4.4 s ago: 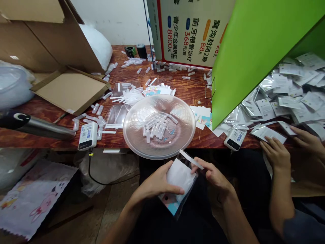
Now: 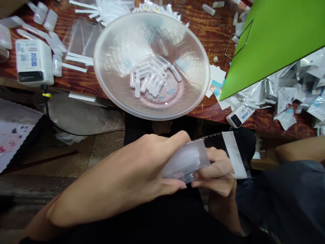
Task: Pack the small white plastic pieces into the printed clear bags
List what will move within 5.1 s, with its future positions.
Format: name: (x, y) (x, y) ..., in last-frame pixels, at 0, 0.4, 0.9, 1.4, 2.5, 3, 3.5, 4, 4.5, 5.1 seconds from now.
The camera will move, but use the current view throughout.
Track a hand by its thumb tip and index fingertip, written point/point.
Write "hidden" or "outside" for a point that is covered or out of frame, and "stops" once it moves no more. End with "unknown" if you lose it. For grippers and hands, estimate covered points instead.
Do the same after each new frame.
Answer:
printed clear bag: (196, 161) (192, 162) (192, 161) (191, 161) (186, 142) (184, 144) (185, 142) (181, 139) (177, 154) (174, 157)
left hand: (181, 185)/(183, 165) (180, 184)/(180, 168) (180, 182)/(179, 166) (183, 182)/(181, 166) (193, 137)/(185, 133) (194, 156)/(186, 129) (193, 150)/(189, 134) (193, 152)/(184, 130) (189, 141)/(182, 147) (187, 142)/(178, 148)
right hand: (195, 188)/(194, 179) (190, 188)/(196, 186) (190, 187)/(195, 184) unknown

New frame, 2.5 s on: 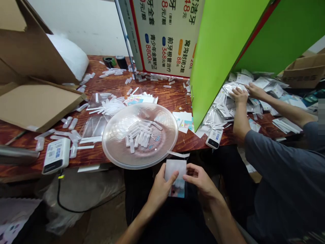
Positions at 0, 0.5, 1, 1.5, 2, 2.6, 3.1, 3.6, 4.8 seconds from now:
printed clear bag: (176, 177) (175, 179) (174, 176) (171, 176) (171, 191) (169, 194) (169, 190) (168, 184) (173, 186)
left hand: (178, 170)/(175, 168) (183, 186)/(174, 165) (179, 181)/(177, 169) (181, 183)/(173, 167) (174, 175)/(174, 183) (173, 176)/(172, 185) (173, 175)/(171, 183) (170, 171)/(170, 176) (171, 178)/(174, 179)
right hand: (183, 177)/(181, 172) (178, 176)/(182, 174) (179, 170)/(177, 168) (180, 167)/(179, 165) (185, 177)/(179, 181) (176, 193)/(171, 189) (176, 180)/(184, 180) (183, 160)/(179, 167) (177, 173)/(172, 180)

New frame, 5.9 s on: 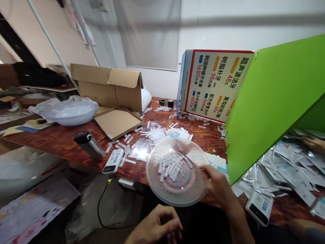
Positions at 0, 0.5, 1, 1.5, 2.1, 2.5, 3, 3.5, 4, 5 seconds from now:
clear plastic bowl of white pieces: (177, 171) (177, 171) (177, 171) (177, 171) (177, 171) (177, 171) (176, 171) (148, 164) (146, 162) (144, 159)
printed clear bag: hidden hidden hidden hidden hidden hidden hidden (183, 137) (191, 142) (190, 180)
small white plastic piece: hidden hidden hidden (188, 167) (187, 158) (208, 179) hidden hidden hidden hidden
left hand: (180, 218)/(180, 229) (138, 196)/(142, 203) (142, 151)/(139, 149) (138, 145)/(137, 148) (146, 147)/(147, 148) (144, 151)/(140, 147) unknown
right hand: (205, 174)/(201, 172) (180, 175)/(176, 177) (175, 174)/(174, 179) (187, 167)/(187, 161) (183, 163)/(183, 162) (214, 177)/(211, 176) (212, 169)/(204, 172) (189, 141)/(190, 145) (204, 142)/(202, 144) (199, 174)/(199, 176)

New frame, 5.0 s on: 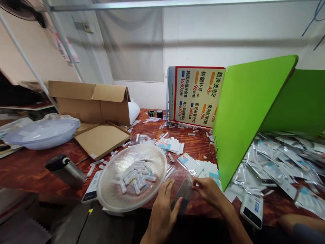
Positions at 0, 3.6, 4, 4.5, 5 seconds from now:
printed clear bag: (183, 195) (94, 235) (151, 228) (192, 223) (190, 227)
small white plastic piece: hidden hidden (178, 209) (207, 198) (200, 202)
left hand: (178, 199)/(177, 185) (85, 240)/(104, 221) (151, 216)/(161, 213) (193, 207)/(196, 209) (196, 212)/(197, 217)
right hand: (192, 186)/(193, 188) (101, 170)/(106, 167) (167, 200)/(164, 209) (210, 193)/(205, 194) (206, 198)/(202, 197)

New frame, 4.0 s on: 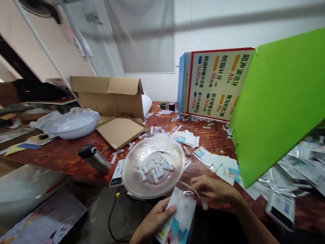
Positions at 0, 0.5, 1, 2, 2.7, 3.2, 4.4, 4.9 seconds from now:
printed clear bag: (178, 217) (217, 216) (216, 220) (223, 216) (234, 223) hidden hidden hidden
small white plastic piece: (205, 203) (231, 194) (224, 196) hidden hidden hidden hidden hidden
left hand: (178, 206)/(184, 203) (219, 202)/(220, 203) (222, 207)/(221, 211) (224, 209)/(222, 217) (231, 220)/(226, 230) (210, 204)/(210, 216) unknown
right hand: (192, 192)/(189, 201) (236, 189)/(228, 189) (231, 193)/(224, 192) (243, 210)/(230, 208) (248, 222)/(238, 217) outside (209, 123)/(206, 122) (193, 121)/(192, 119)

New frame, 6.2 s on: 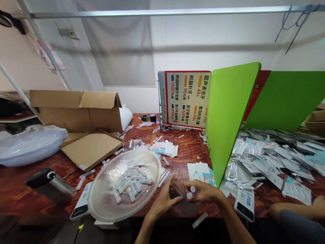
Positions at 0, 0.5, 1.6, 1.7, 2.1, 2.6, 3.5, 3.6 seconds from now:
printed clear bag: (180, 190) (177, 206) (179, 232) (177, 242) outside outside outside outside
small white plastic pieces: (191, 193) (202, 199) (200, 207) (199, 209) (177, 221) hidden hidden hidden
left hand: (180, 196)/(177, 181) (173, 199)/(173, 199) (171, 222)/(177, 220) (160, 216)/(172, 236) outside/(177, 237) outside/(161, 242) (132, 222)/(146, 224) (139, 219)/(153, 224)
right hand: (189, 200)/(191, 194) (195, 197)/(196, 202) (187, 211)/(188, 210) (185, 216)/(185, 215) (176, 226)/(169, 212) (155, 230)/(157, 240) (138, 205)/(140, 198) (147, 209)/(150, 210)

